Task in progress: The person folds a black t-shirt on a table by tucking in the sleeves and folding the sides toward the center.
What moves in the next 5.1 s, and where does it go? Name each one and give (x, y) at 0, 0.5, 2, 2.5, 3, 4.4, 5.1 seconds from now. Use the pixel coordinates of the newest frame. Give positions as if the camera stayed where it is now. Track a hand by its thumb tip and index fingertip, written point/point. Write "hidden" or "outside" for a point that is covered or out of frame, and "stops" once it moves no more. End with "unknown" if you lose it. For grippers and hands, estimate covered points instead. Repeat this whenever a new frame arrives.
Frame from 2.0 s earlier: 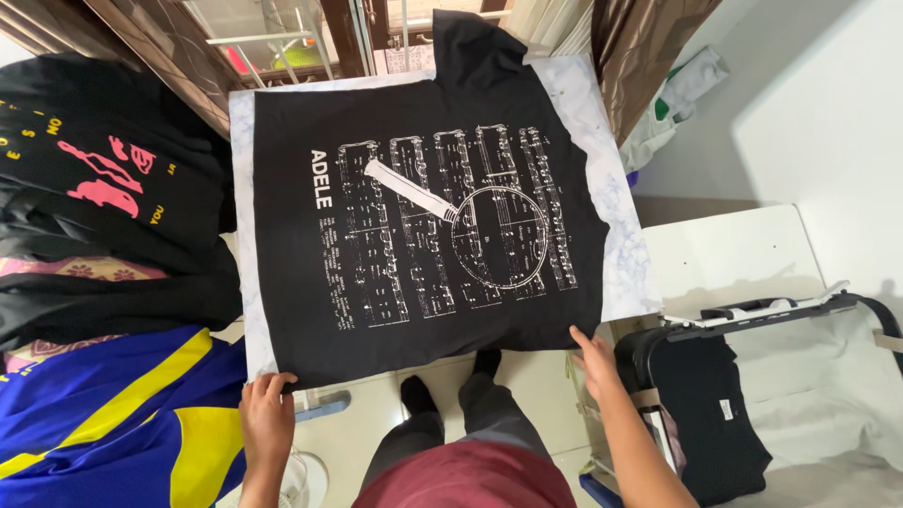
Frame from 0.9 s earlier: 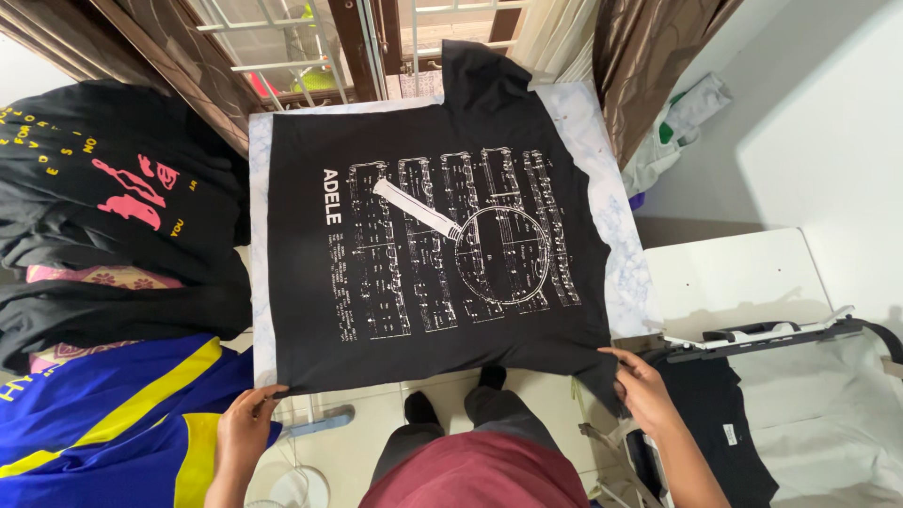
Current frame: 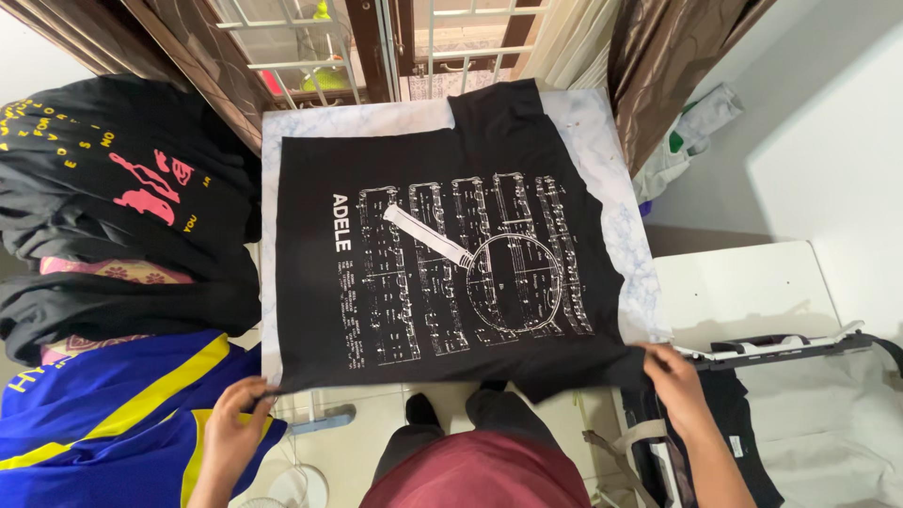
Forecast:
black Adele t-shirt: (449, 261) (447, 238) (423, 230) (423, 230) (430, 234) (439, 244) (449, 241)
left hand: (267, 400)/(270, 385) (278, 319)/(277, 317) (280, 304)/(277, 303) (345, 310)/(329, 288) (382, 337)/(362, 301) (490, 349)/(489, 312) (495, 348)/(487, 314)
right hand: (644, 358)/(633, 347) (612, 282)/(604, 276) (463, 284)/(463, 277) (432, 321)/(433, 299) (422, 330)/(425, 297) (610, 328)/(625, 328) (617, 317)/(629, 331)

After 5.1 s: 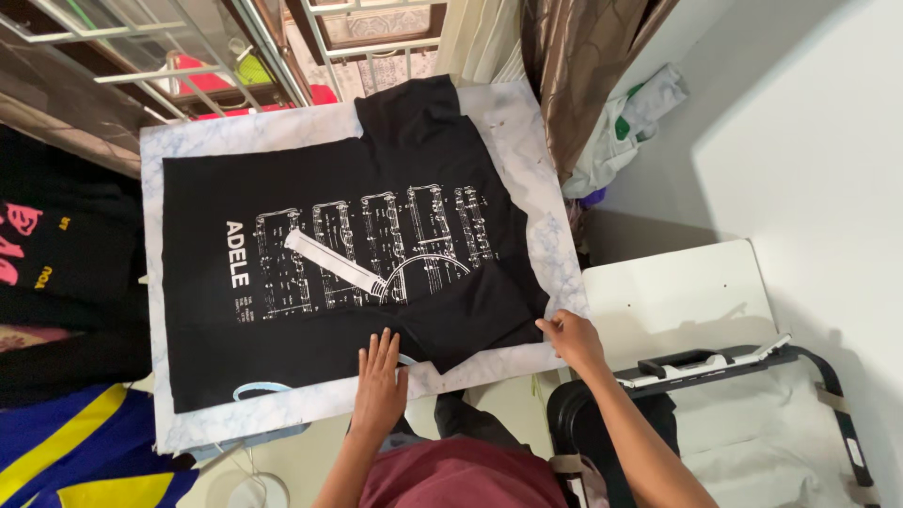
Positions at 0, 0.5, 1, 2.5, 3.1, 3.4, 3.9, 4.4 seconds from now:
left hand: (403, 369)/(394, 334) (421, 354)/(416, 356) (421, 345)/(420, 346) (378, 264)/(389, 277) (390, 278)/(396, 287) (406, 331)/(407, 333) (410, 338)/(400, 337) (402, 303)/(395, 317)
right hand: (536, 324)/(550, 337) (522, 305)/(530, 298) (519, 305)/(525, 303) (487, 225)/(485, 238) (502, 247)/(499, 259) (514, 305)/(513, 310) (512, 317)/(513, 320) (511, 320)/(515, 325)

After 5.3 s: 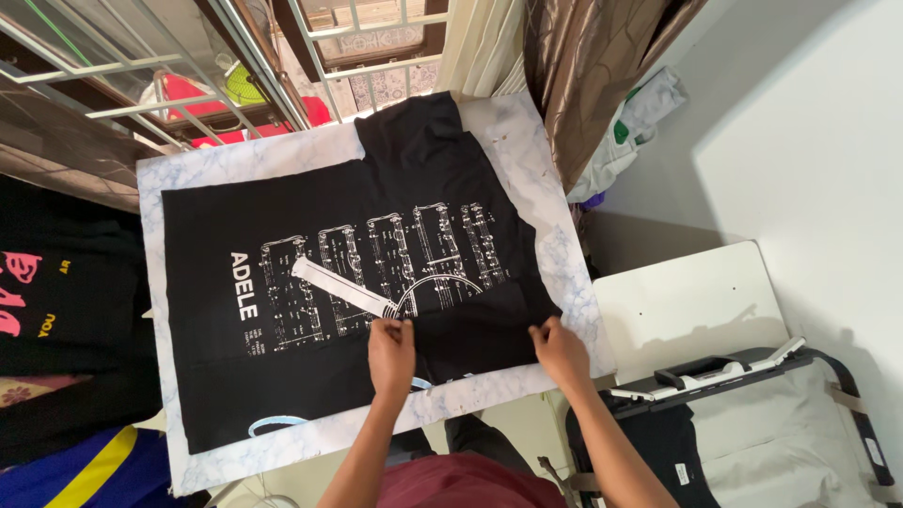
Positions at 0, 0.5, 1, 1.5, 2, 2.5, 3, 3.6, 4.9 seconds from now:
left hand: (407, 320)/(397, 326) (468, 352)/(448, 314) (467, 353)/(448, 315) (468, 352)/(444, 313) (463, 351)/(446, 312) (467, 347)/(453, 308) (479, 364)/(446, 309) (467, 376)/(448, 336) (447, 361)/(419, 323)
right hand: (531, 327)/(543, 335) (525, 277)/(535, 309) (518, 279)/(523, 289) (529, 279)/(532, 279) (479, 316)/(478, 287) (464, 331)/(466, 299) (501, 322)/(505, 287) (483, 369)/(480, 337) (492, 353)/(504, 319)

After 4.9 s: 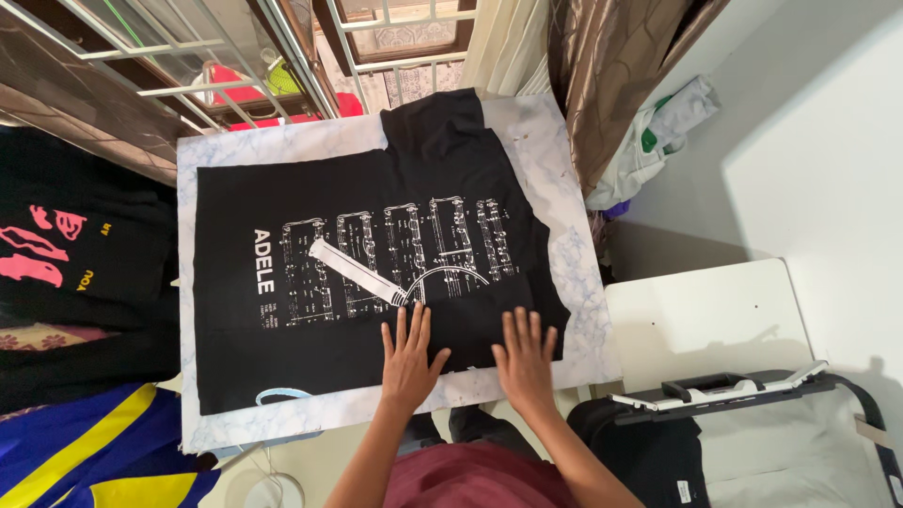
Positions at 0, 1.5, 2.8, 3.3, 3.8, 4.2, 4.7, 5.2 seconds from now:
black Adele t-shirt: (378, 262) (376, 265) (376, 265) (376, 265) (376, 265) (369, 242) (363, 240) (361, 234)
left hand: (448, 350)/(424, 309) (344, 370)/(292, 352) (250, 375)/(223, 346) (283, 340)/(260, 301) (262, 242)/(264, 205) (236, 197)/(245, 165) (226, 184)/(228, 173) (207, 185)/(211, 177)
right hand: (494, 346)/(509, 314) (471, 361)/(476, 324) (374, 386)/(375, 332) (376, 345)/(377, 314) (451, 221)/(453, 186) (438, 126)/(436, 93) (439, 116)/(431, 100) (449, 118)/(448, 107)

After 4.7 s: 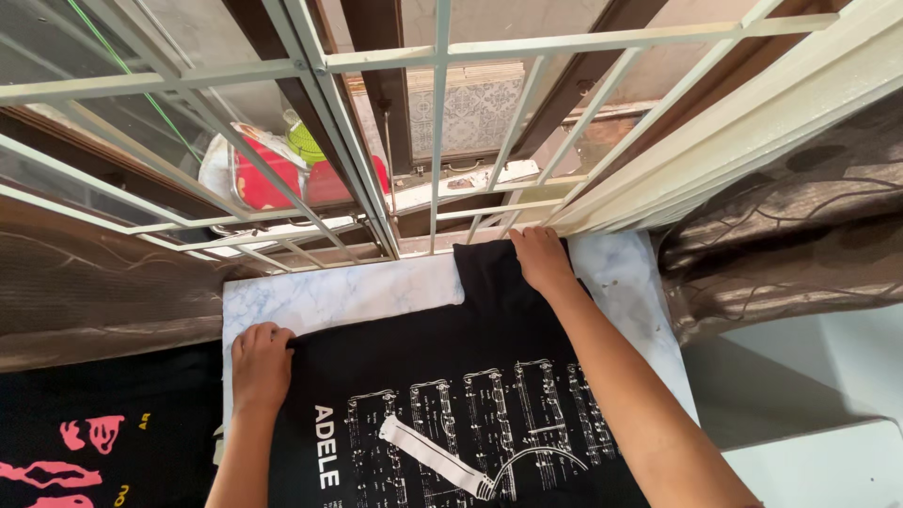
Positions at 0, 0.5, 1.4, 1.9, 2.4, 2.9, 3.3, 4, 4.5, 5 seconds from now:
black Adele t-shirt: (444, 409) (456, 429) outside outside outside outside outside outside outside outside
left hand: (290, 352)/(291, 337) (274, 367)/(278, 355) outside outside outside outside outside outside outside/(348, 493) (465, 473)/(453, 428)
right hand: (525, 255)/(514, 236) (563, 297)/(558, 281) outside/(621, 500) outside outside outside outside outside (483, 483)/(485, 447) (457, 495)/(477, 420)

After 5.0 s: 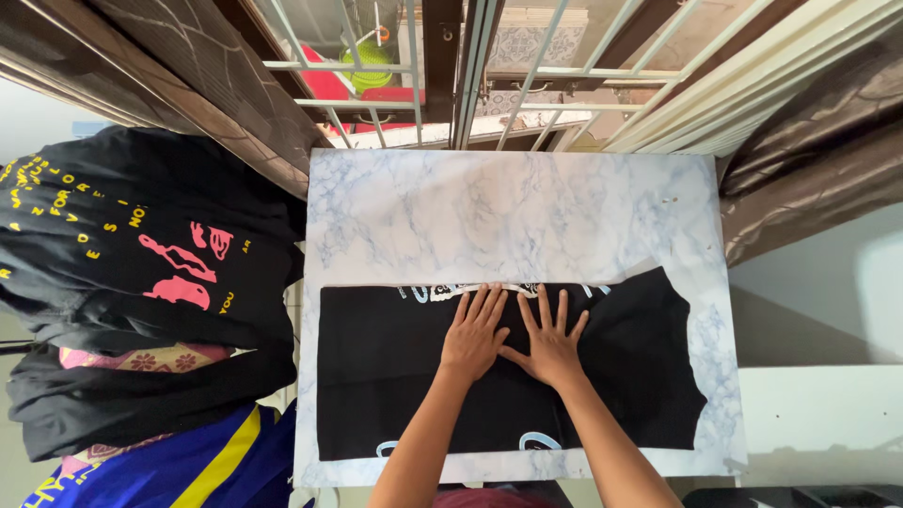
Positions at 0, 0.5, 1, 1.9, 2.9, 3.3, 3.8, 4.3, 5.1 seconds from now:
black Adele t-shirt: (505, 367) (504, 371) (505, 369) (503, 374) (508, 379) (518, 382) (550, 390) (551, 383) (538, 381)
left hand: (509, 331)/(503, 291) (400, 310)/(371, 276) (401, 304)/(349, 282) (396, 323)/(354, 298) (577, 428)/(585, 414) (620, 422)/(633, 397) (686, 418)/(681, 388) (699, 377)/(682, 360) (701, 438)/(693, 424)
right hand: (497, 354)/(522, 295) (497, 354)/(520, 297) (496, 353)/(520, 296) (495, 353)/(520, 297) (675, 427)/(674, 419) (675, 421)/(688, 403) (696, 412)/(700, 403) (690, 348)/(664, 351) (672, 333)/(666, 343)

